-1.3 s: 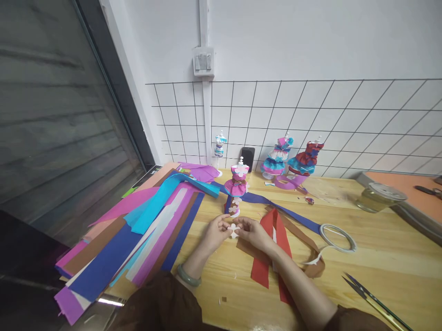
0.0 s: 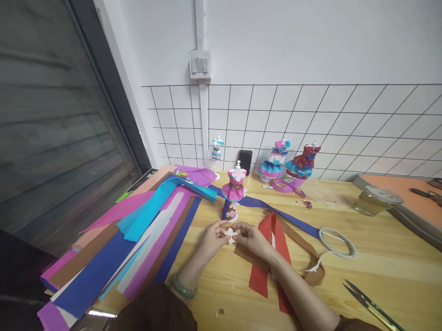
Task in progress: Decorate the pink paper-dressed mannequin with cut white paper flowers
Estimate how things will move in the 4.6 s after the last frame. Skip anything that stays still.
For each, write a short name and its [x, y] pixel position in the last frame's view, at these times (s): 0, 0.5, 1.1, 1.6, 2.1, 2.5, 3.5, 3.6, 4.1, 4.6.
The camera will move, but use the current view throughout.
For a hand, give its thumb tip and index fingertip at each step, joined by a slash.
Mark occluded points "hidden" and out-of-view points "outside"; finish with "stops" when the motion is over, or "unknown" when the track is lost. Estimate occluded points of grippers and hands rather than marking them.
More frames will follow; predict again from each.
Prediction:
pink paper-dressed mannequin: [235, 190] [235, 190] [233, 192] [237, 193] [234, 196] [233, 200] stops
white paper flower: [231, 236] [228, 233] [209, 217] stops
left hand: [233, 237]/[228, 222] [229, 235]/[223, 218] [209, 218]/[198, 206] [208, 216]/[197, 206] [209, 217]/[199, 207] [209, 217]/[200, 208] stops
right hand: [231, 237]/[229, 230] [245, 215]/[245, 212] [233, 163]/[237, 167] [235, 164]/[235, 164] [235, 167]/[233, 166] [238, 173]/[231, 170] [238, 185]/[230, 172] stops

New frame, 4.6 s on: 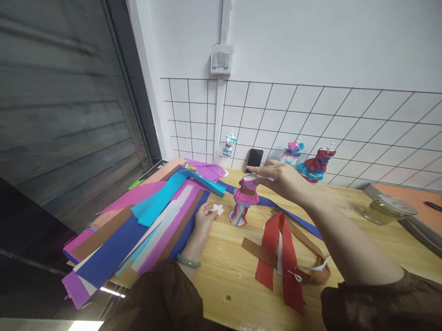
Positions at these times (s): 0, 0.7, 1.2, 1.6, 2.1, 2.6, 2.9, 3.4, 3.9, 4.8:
left hand: [219, 210]/[211, 202] [219, 210]/[212, 203] [219, 210]/[212, 203] [219, 210]/[213, 203] [219, 210]/[213, 204] [217, 210]/[212, 203] [215, 213]/[213, 203] [211, 214]/[211, 202] [212, 212]/[212, 202] [218, 209]/[218, 208]
right hand: [257, 178]/[247, 168] [257, 178]/[247, 168] [255, 181]/[247, 169] [251, 189]/[245, 169] [252, 184]/[245, 169] [255, 181]/[247, 166] [256, 177]/[249, 163] [255, 174]/[249, 161] [262, 177]/[254, 165] [341, 228]/[333, 225]

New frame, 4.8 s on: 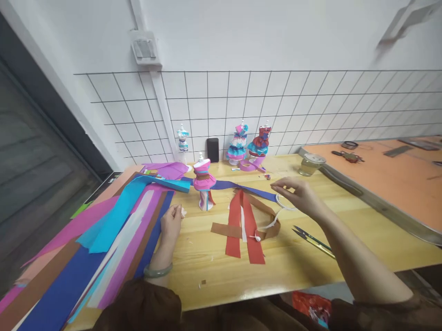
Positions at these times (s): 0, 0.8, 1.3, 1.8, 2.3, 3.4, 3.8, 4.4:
left hand: [181, 206]/[182, 206] [229, 219]/[225, 232] [263, 234]/[260, 233] [289, 241]/[278, 228] [296, 243]/[287, 231] [302, 242]/[299, 240] [298, 237]/[299, 241] [299, 232]/[297, 239]
right hand: [274, 190]/[271, 189] [265, 233]/[261, 234] [277, 238]/[275, 239] [290, 253]/[285, 247] [302, 251]/[295, 244] [304, 242]/[298, 243] [306, 242]/[296, 241] [309, 241]/[300, 228]

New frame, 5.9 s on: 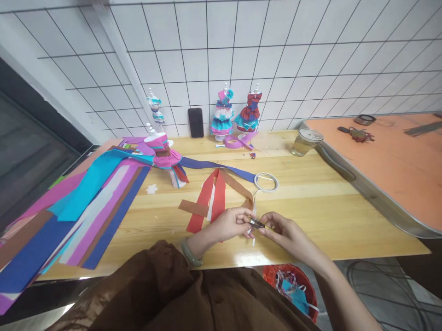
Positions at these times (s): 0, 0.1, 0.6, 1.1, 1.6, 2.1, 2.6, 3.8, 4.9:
yellow and black thread snips: [263, 225] [263, 226] [264, 225] [271, 225] [289, 218] [292, 222] stops
brown paper strip: [244, 192] [244, 192] [244, 192] [244, 192] [244, 192] [243, 195] [242, 196] [169, 206] [169, 206]
folded red paper strip: [210, 198] [210, 198] [210, 198] [210, 198] [210, 198] [210, 198] [208, 196] [196, 197] [190, 209]
left hand: [259, 228]/[258, 222] [258, 228]/[258, 222] [258, 228]/[258, 221] [255, 226]/[253, 208] [249, 237]/[247, 208] [241, 235]/[243, 204] [225, 216]/[233, 195] [191, 219]/[195, 198] [154, 147]/[128, 127]
right hand: [260, 229]/[260, 226] [260, 229]/[260, 226] [263, 227]/[260, 223] [268, 227]/[266, 220] [284, 219]/[286, 211] [258, 230]/[250, 227] [263, 236]/[255, 235] [195, 201]/[195, 204] [164, 165]/[165, 169]

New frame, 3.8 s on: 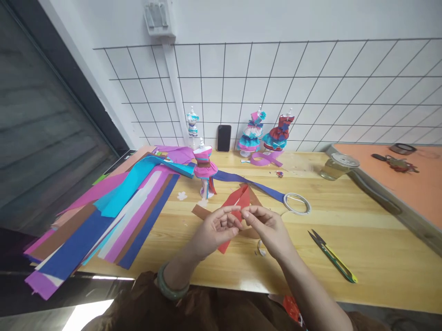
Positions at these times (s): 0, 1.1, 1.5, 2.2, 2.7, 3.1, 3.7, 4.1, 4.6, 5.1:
folded red paper strip: [233, 210] [217, 218] stops
left hand: [241, 231]/[241, 210] [204, 158]/[185, 139] [205, 157]/[186, 139] [204, 157]/[187, 139] [204, 157]/[188, 139] [202, 156]/[189, 139] [200, 154]/[188, 139] stops
right hand: [244, 213]/[241, 216] [218, 176]/[217, 179] [211, 166]/[208, 169] [206, 155]/[205, 158] [205, 154]/[205, 156] [202, 152]/[204, 154] [204, 156]/[207, 153] [202, 155]/[206, 155] [203, 154]/[207, 156] [205, 156]/[209, 157]

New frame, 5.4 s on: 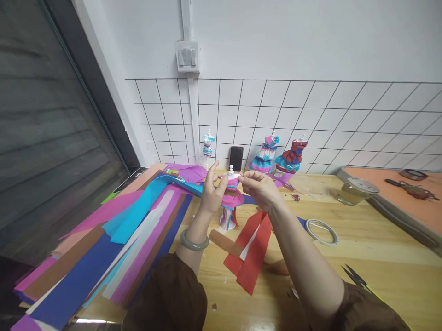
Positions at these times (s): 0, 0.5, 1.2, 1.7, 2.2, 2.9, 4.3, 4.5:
white paper flower: [221, 229] [221, 229] [221, 229] [221, 229] [219, 232] [242, 218] [238, 195] [236, 189]
left hand: [228, 176]/[220, 162] [227, 176]/[223, 164] [204, 210]/[202, 206] [208, 211]/[206, 204] [209, 208]/[206, 200] [218, 202]/[213, 204] [221, 187]/[224, 179] [223, 187]/[227, 175]
right hand: [240, 179]/[244, 178] [248, 189]/[248, 188] [237, 225]/[236, 231] [223, 244]/[227, 251] [222, 237]/[222, 242] [250, 218]/[251, 225] [243, 196]/[243, 196] [241, 190]/[241, 191]

